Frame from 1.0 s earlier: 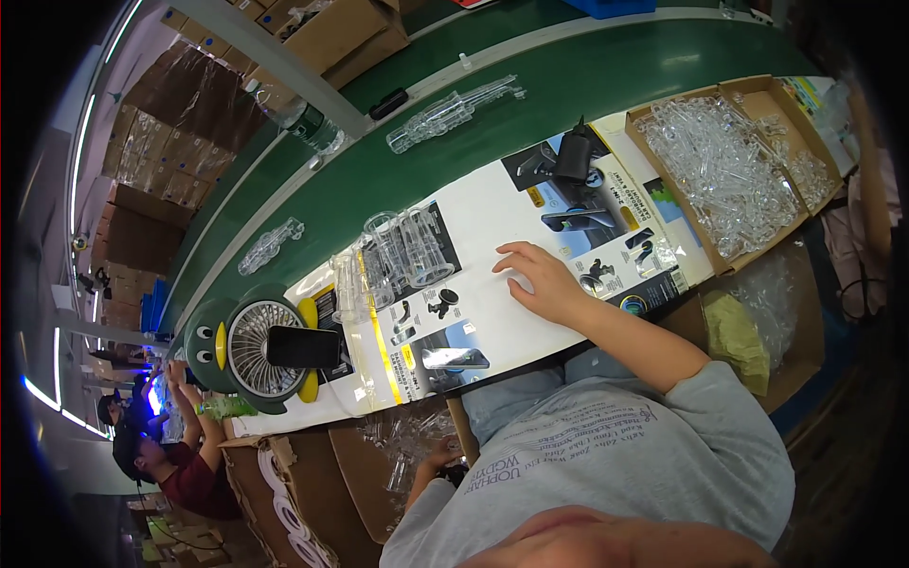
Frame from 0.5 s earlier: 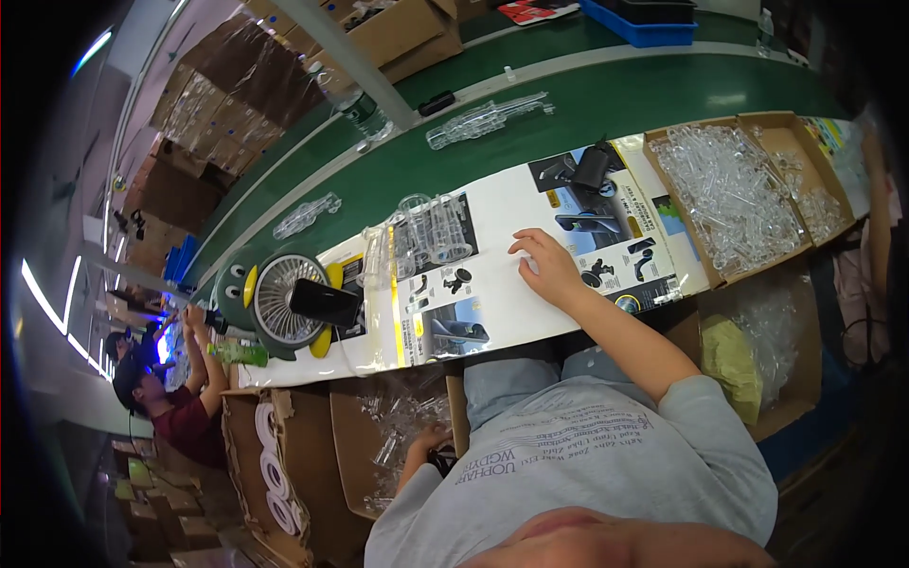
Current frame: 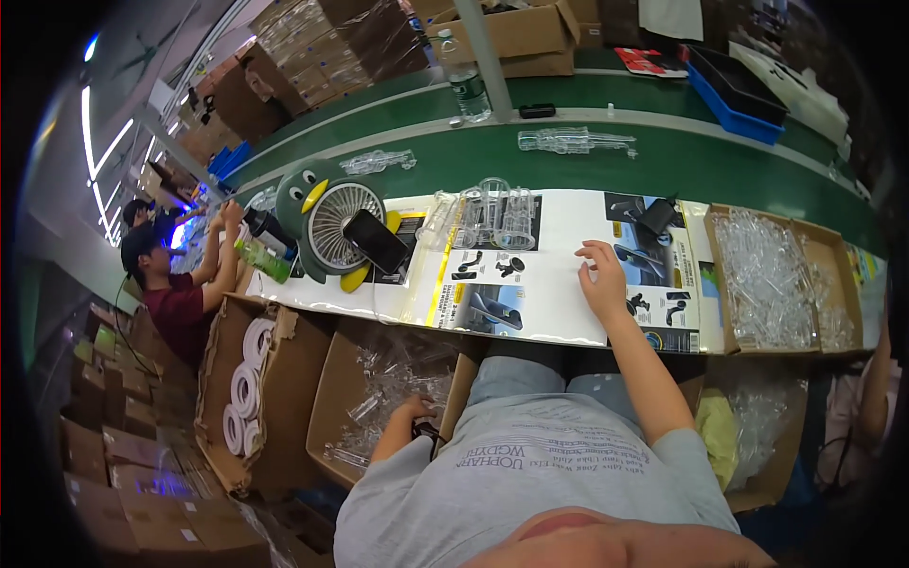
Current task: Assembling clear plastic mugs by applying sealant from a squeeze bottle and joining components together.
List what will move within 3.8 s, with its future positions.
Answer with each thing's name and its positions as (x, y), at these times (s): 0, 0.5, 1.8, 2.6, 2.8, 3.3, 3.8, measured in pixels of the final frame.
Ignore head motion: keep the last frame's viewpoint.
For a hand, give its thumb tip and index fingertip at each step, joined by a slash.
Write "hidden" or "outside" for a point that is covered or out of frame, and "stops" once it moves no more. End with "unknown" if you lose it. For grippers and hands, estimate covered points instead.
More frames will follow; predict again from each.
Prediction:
bunch of clear plastic mug parts: hidden hidden (375, 377) (423, 337) (481, 297) (579, 207) (578, 224)
left hand: (436, 418)/(433, 402) (404, 414)/(399, 413) (348, 372)/(358, 364) (393, 312)/(412, 306) (439, 269)/(457, 262) (554, 222)/(552, 197) (557, 252)/(566, 222)
right hand: (587, 266)/(582, 255) (593, 261)/(586, 247) (598, 292)/(599, 277) (597, 306)/(597, 291) (591, 311)/(590, 296) (598, 215)/(619, 203) (585, 215)/(598, 188)

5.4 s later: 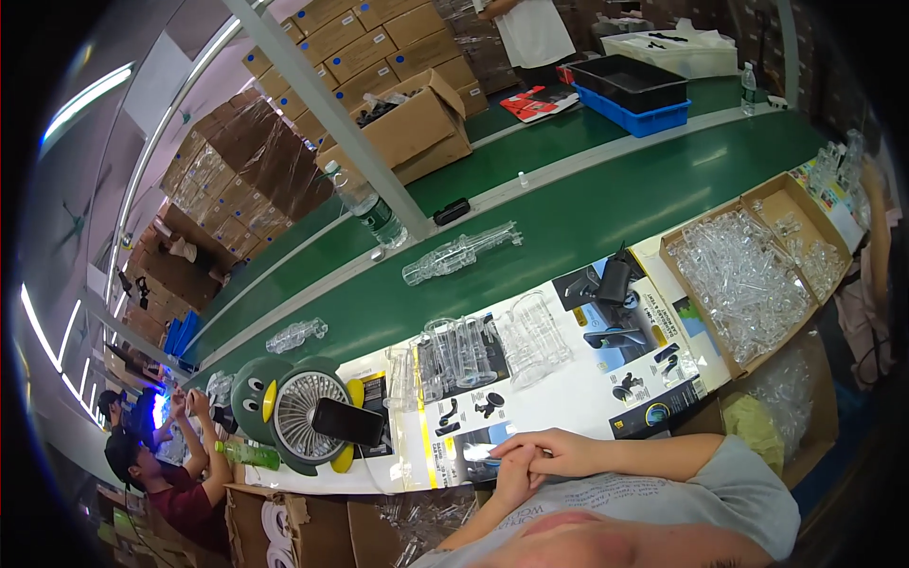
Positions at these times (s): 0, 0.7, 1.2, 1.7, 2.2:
left hand: (527, 443)/(531, 472) (542, 447)/(551, 455) (549, 447)/(556, 470) (547, 448)/(564, 470) (551, 452)/(563, 482)
right hand: (532, 466)/(499, 457) (534, 472)/(515, 475) (538, 473)/(514, 470) (533, 475)/(511, 466) (549, 481)/(520, 470)

